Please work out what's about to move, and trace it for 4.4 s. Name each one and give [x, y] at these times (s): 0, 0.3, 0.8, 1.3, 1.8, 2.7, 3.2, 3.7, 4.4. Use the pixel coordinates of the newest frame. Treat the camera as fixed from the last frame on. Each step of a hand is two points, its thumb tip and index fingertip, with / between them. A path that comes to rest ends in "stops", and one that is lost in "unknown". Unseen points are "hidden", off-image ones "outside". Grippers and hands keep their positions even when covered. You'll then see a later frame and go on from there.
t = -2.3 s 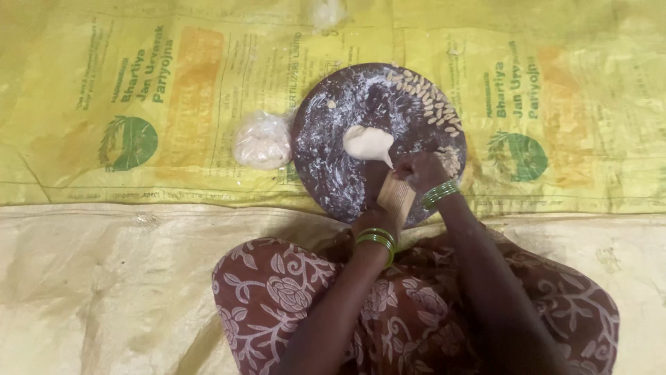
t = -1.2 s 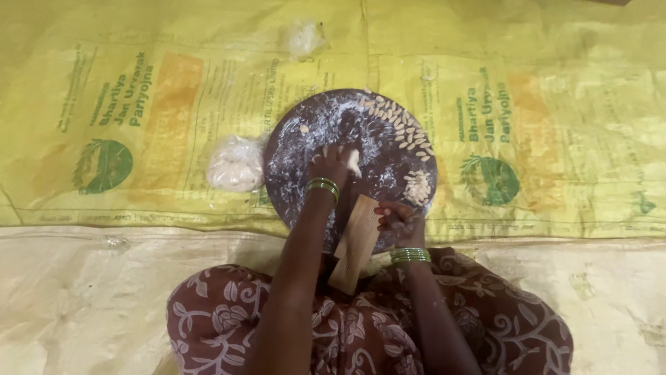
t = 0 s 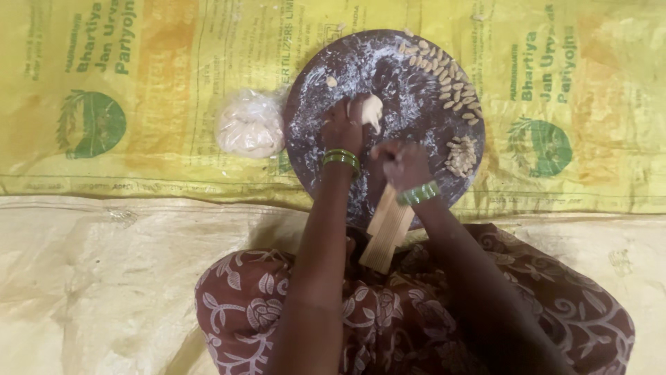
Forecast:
unwrapped lump of white dough: [363, 112] [370, 117] [385, 124] stops
left hand: [364, 124]/[363, 96] [379, 141]/[370, 90] [376, 130]/[413, 123] [356, 131]/[423, 117] [354, 133]/[414, 118] [341, 135]/[404, 114] [346, 133]/[409, 114] [352, 135]/[409, 116] [339, 144]/[363, 130]
right hand: [389, 157]/[377, 154] [417, 187]/[408, 180] [416, 199]/[399, 190] [414, 205]/[395, 186] [422, 182]/[399, 159] [422, 182]/[395, 173] [413, 188]/[390, 171] [413, 174]/[394, 162] [434, 151]/[446, 140]

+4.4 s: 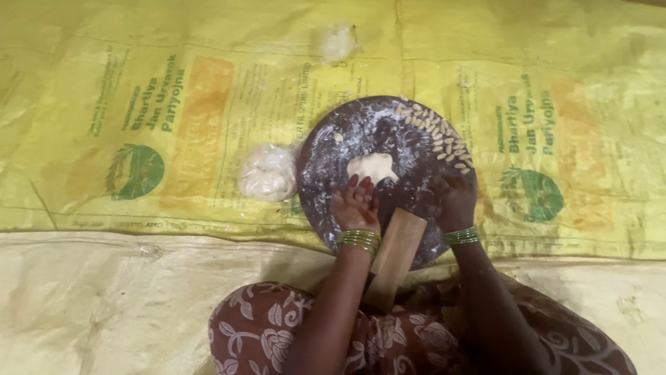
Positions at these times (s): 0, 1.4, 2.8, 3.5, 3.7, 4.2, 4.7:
left hand: [334, 188]/[357, 176] [365, 184]/[415, 181] [339, 187]/[388, 172] [425, 213]/[434, 198] [431, 218]/[437, 207] [431, 214]/[430, 212] [390, 192]/[402, 194]
right hand: [421, 194]/[431, 184] [429, 230]/[420, 227] [414, 227]/[391, 204] [438, 227]/[434, 211] [443, 223]/[443, 209] [440, 222]/[447, 207] [410, 228]/[412, 223]

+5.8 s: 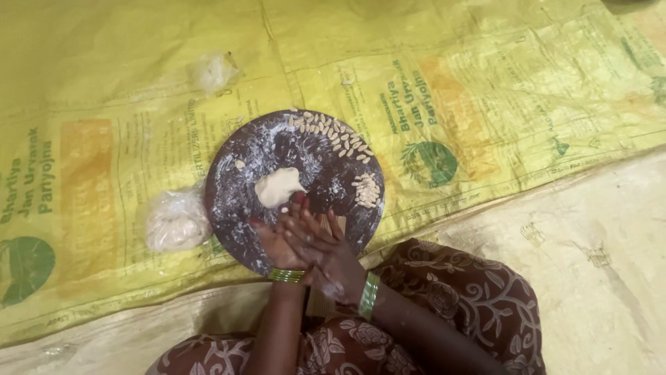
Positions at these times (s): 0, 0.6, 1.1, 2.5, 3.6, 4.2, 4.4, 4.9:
left hand: [244, 210]/[301, 190] [237, 224]/[288, 204] [263, 208]/[272, 201] [249, 217]/[255, 210] [298, 209]/[304, 217] [320, 234]/[323, 228] [325, 239]/[321, 230] [324, 236]/[315, 228]
right hand: [292, 279]/[287, 232] [298, 268]/[285, 236] [320, 227]/[320, 229] [344, 183]/[342, 180] [304, 238]/[304, 233] [341, 228]/[338, 222] [334, 236]/[332, 229] [326, 248]/[321, 235]

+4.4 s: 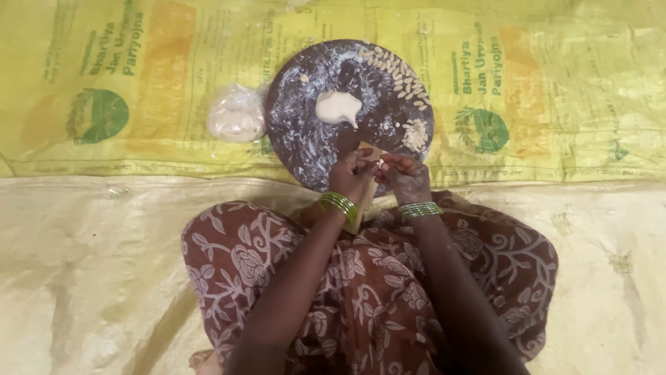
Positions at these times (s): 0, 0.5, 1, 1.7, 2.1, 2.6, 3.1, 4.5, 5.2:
left hand: [376, 163]/[374, 155] [372, 164]/[365, 156] [362, 166]/[364, 156] [360, 167]/[363, 158] [358, 170]/[361, 160] [364, 162]/[373, 157] [353, 154]/[363, 152] [327, 143]/[336, 140] [333, 141]/[348, 138]
right hand: [384, 163]/[383, 157] [375, 169]/[374, 156] [389, 158]/[386, 159] [392, 173]/[383, 158] [395, 163]/[389, 167] [393, 165]/[391, 162] [387, 163]/[385, 157] [359, 129]/[360, 130] [357, 140]/[355, 135]

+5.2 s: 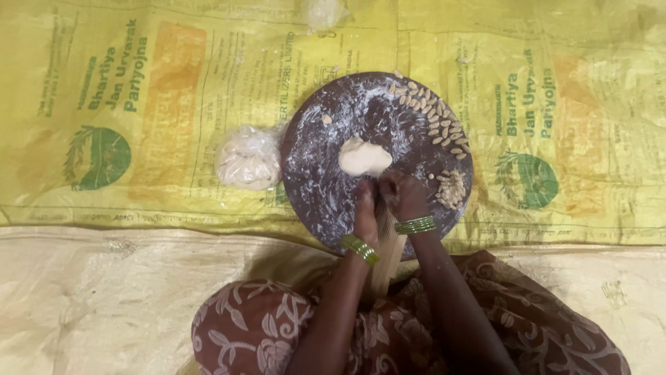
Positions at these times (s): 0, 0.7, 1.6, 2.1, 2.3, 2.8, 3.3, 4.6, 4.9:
left hand: [360, 185]/[375, 176] [369, 185]/[415, 186] [343, 198]/[389, 190] [332, 193]/[387, 183] [319, 191]/[374, 171] [326, 193]/[374, 173] [327, 192]/[377, 177] [328, 199]/[363, 186] [327, 195]/[360, 179]
right hand: [386, 182]/[385, 177] [401, 227]/[397, 221] [391, 245]/[378, 216] [399, 250]/[370, 220] [409, 263]/[371, 240] [407, 264]/[369, 237] [405, 247]/[375, 228] [448, 166]/[446, 161] [439, 174]/[438, 170]

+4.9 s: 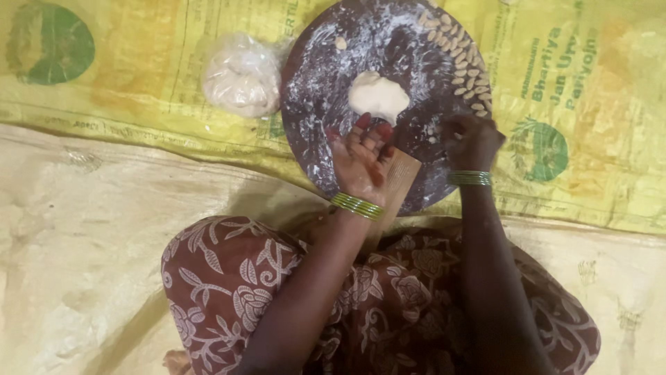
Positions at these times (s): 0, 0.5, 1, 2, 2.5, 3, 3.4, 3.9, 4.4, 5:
left hand: [328, 132]/[367, 119] [355, 129]/[375, 125] [372, 129]/[388, 125] [373, 142]/[451, 144] [356, 150]/[408, 133] [329, 142]/[386, 117] [321, 143]/[377, 116] [325, 140]/[389, 116] [331, 140]/[398, 117] [325, 144]/[390, 113]
right hand: [451, 126]/[452, 122] [395, 131]/[402, 121] [398, 131]/[396, 123] [416, 202]/[414, 190] [385, 197]/[392, 165] [382, 211]/[367, 187] [389, 211]/[365, 196] [419, 227]/[402, 187] [399, 211]/[383, 183] [397, 203]/[389, 177]

